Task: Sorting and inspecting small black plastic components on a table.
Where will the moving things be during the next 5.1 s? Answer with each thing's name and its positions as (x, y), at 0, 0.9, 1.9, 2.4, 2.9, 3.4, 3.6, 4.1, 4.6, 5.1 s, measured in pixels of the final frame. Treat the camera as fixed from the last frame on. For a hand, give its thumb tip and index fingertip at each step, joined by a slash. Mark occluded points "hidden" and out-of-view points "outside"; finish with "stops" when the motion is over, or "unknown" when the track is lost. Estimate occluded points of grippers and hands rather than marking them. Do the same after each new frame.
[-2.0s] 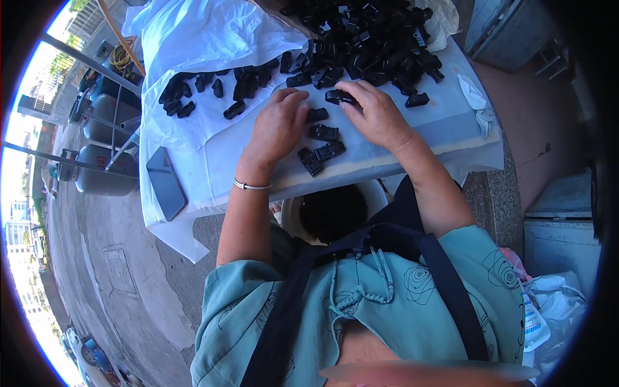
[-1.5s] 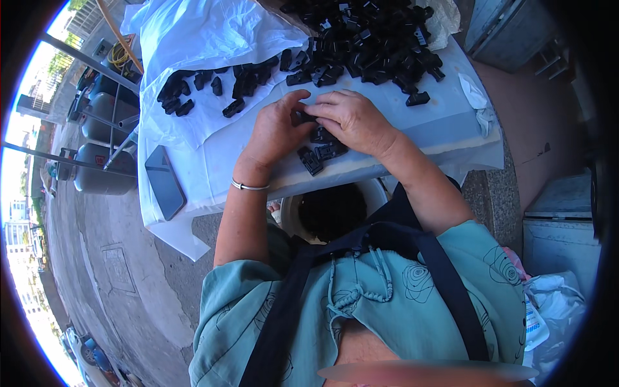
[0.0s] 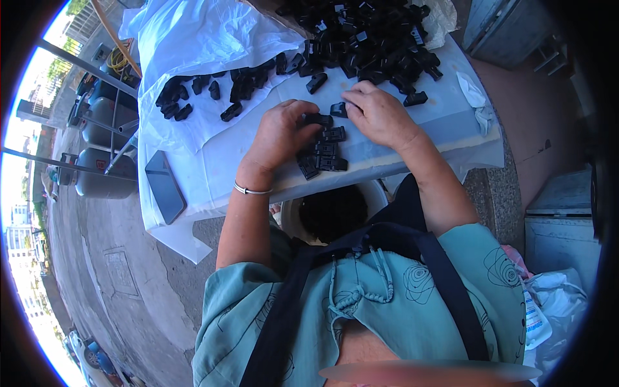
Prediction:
black plastic buckle: (339, 109) (313, 119) (337, 169) (337, 169) (337, 169) (337, 169) (337, 169) (337, 169) (337, 169) hidden
black plastic buckle lever: hidden hidden (310, 109) (313, 115) (299, 117) hidden hidden hidden hidden hidden
black plastic buckle: (316, 83) (316, 83) (348, 98) (338, 126) (308, 115) (309, 120) (326, 174) stops
black plastic buckle lever: hidden hidden hidden hidden hidden hidden hidden hidden (308, 109) (315, 123)
left hand: (313, 130)/(314, 112) (298, 109)/(298, 90) (296, 110)/(307, 91) (303, 118)/(306, 105) (308, 126)/(307, 99) (289, 101)/(285, 75) (307, 75)/(289, 52) (299, 115)/(287, 93) (307, 122)/(307, 103) (306, 128)/(312, 110)
right hand: (349, 108)/(341, 93) (319, 128)/(310, 107) (358, 95)/(353, 86) (344, 134)/(330, 118) (320, 119)/(307, 104) (317, 129)/(307, 110) (354, 95)/(355, 73) (343, 85)/(344, 63) (326, 138)/(321, 127) (348, 122)/(343, 100)

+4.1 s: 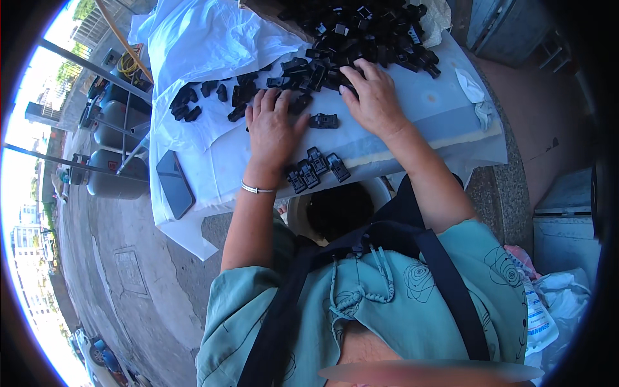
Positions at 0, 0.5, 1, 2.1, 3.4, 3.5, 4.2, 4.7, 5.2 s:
black plastic buckle lever: hidden (311, 109) (319, 122) (312, 136) hidden hidden hidden hidden hidden
black plastic buckle: hidden hidden (346, 116) (309, 133) (308, 146) stops
black plastic buckle: hidden hidden hidden (319, 103) (322, 112) (323, 122) (299, 129) (303, 134) (308, 154)
black plastic buckle lever: hidden hidden hidden hidden hidden hidden hidden (283, 98) (292, 120)
left hand: (304, 115)/(292, 94) (311, 122)/(311, 103) (310, 128)/(315, 109) (315, 150)/(309, 117) (302, 138)/(298, 122) (302, 142)/(300, 125) (306, 140)/(302, 117) (288, 111)/(285, 92) (281, 123)/(278, 119)
right hand: (345, 85)/(345, 64) (328, 136)/(324, 126) (350, 120)/(345, 99) (332, 136)/(323, 124) (344, 118)/(323, 111) (348, 127)/(326, 119) (318, 132)/(305, 122) (322, 138)/(312, 123) (337, 117)/(337, 110)

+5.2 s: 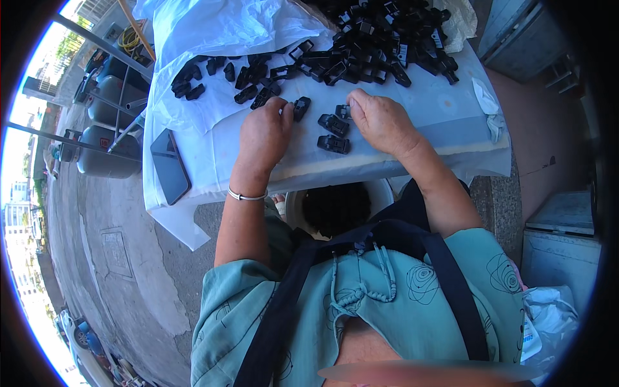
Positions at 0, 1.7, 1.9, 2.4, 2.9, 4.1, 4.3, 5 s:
black plastic buckle: (344, 111) (343, 162) stops
black plastic buckle lever: hidden (273, 98) (289, 103) (312, 101) (317, 115) hidden hidden hidden
black plastic buckle: hidden hidden hidden (376, 104) (350, 97) (334, 141) stops
black plastic buckle lever: hidden hidden hidden hidden hidden (309, 104) (315, 116) (314, 112)
black plastic buckle: hidden hidden hidden hidden hidden hidden (366, 117) (327, 110)
left hand: (289, 110)/(285, 105) (279, 110)/(269, 94) (293, 105)/(284, 92) (309, 108)/(304, 91) (313, 127)/(314, 110) (304, 110)/(305, 97) (309, 119)/(309, 107) (318, 123)/(314, 89)
right hand: (349, 110)/(348, 103) (333, 93)/(327, 74) (342, 88)/(336, 76) (380, 103)/(381, 99) (347, 107)/(339, 84) (361, 75)/(358, 62) (366, 104)/(361, 105) (338, 116)/(324, 101)

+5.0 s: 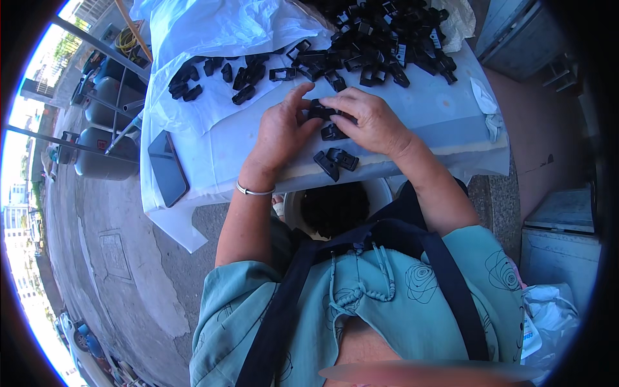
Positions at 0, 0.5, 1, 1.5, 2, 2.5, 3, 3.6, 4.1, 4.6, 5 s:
black plastic buckle: (326, 110) (315, 112) (320, 118) (323, 167) stops
black plastic buckle lever: (244, 95) (244, 95) (244, 93) (304, 103) (302, 110) hidden hidden hidden hidden hidden hidden
black plastic buckle: (336, 81) (336, 81) (336, 81) (332, 95) (313, 106) (310, 111) (315, 120) (321, 155) stops
black plastic buckle lever: hidden hidden hidden hidden hidden hidden (271, 88) (296, 109) (301, 118) (304, 131) (321, 127)
black plastic buckle: hidden hidden hidden hidden hidden hidden hidden (349, 98) (346, 103) (342, 109) (328, 113)
left hand: (316, 124)/(312, 89) (317, 124)/(311, 89) (253, 97)/(245, 81) (301, 110)/(298, 93) (309, 119)/(304, 91) (306, 120)/(302, 98) (272, 95)/(268, 77) (303, 114)/(295, 105) (295, 112)/(288, 116) (290, 133)/(310, 123) (310, 137)/(313, 116)
right hand: (336, 116)/(322, 102) (332, 118)/(321, 109) (340, 118)/(325, 107) (348, 105)/(329, 90) (327, 110)/(313, 95) (322, 120)/(311, 104) (328, 117)/(317, 104) (350, 95)/(348, 85) (323, 142)/(318, 133) (353, 107)/(345, 90) (339, 118)/(329, 98)

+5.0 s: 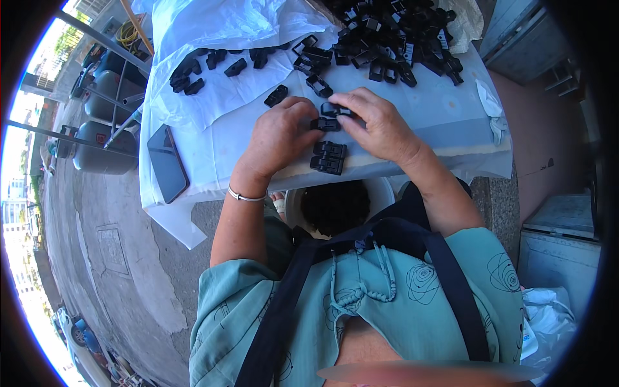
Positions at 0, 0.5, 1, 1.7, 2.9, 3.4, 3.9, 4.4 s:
black plastic buckle lever: (325, 124) (308, 122) hidden hidden hidden hidden hidden hidden
black plastic buckle: (336, 110) (316, 122) (337, 148) stops
black plastic buckle lever: (276, 95) (276, 95) (292, 102) (299, 111) (320, 117) hidden hidden hidden
black plastic buckle: (319, 86) (319, 86) (319, 86) (315, 87) (336, 102) (315, 118) (318, 145) (315, 148)
left hand: (314, 134)/(317, 113) (314, 135)/(311, 115) (297, 106)/(291, 99) (295, 123)/(294, 104) (312, 127)/(308, 87) (306, 126)/(301, 93) unknown
right hand: (344, 116)/(334, 96) (335, 132)/(317, 113) (326, 98)/(323, 80) (325, 106)/(314, 99) (340, 110)/(327, 91) (328, 120)/(311, 105) (330, 148)/(318, 135) (325, 151)/(315, 140)

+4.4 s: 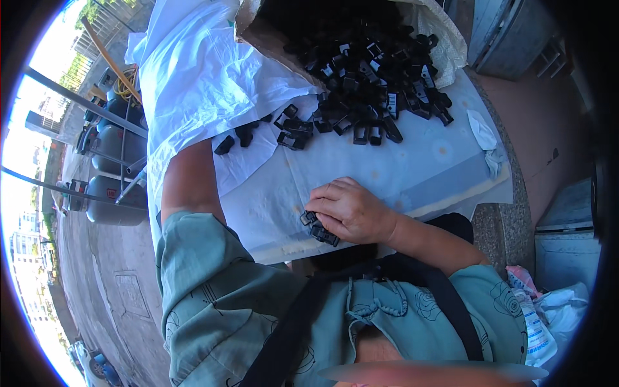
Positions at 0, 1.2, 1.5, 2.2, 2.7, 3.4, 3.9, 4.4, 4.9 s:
white plastic bag: hidden (213, 91) (212, 89) (203, 77) (202, 95) stops
black plastic buckle lever: hidden hidden hidden hidden hidden hidden (296, 189) (311, 201) (310, 206)
black plastic buckle: hidden hidden hidden hidden hidden hidden (330, 189) (317, 182) (316, 186)
right hand: (321, 216)/(310, 208) (383, 154)/(378, 143) (382, 149)/(376, 140) (363, 93)/(374, 70) (359, 121)/(358, 106) (332, 181)/(323, 177) (330, 190)/(321, 174) (330, 189)/(317, 180) (325, 198)/(313, 187)

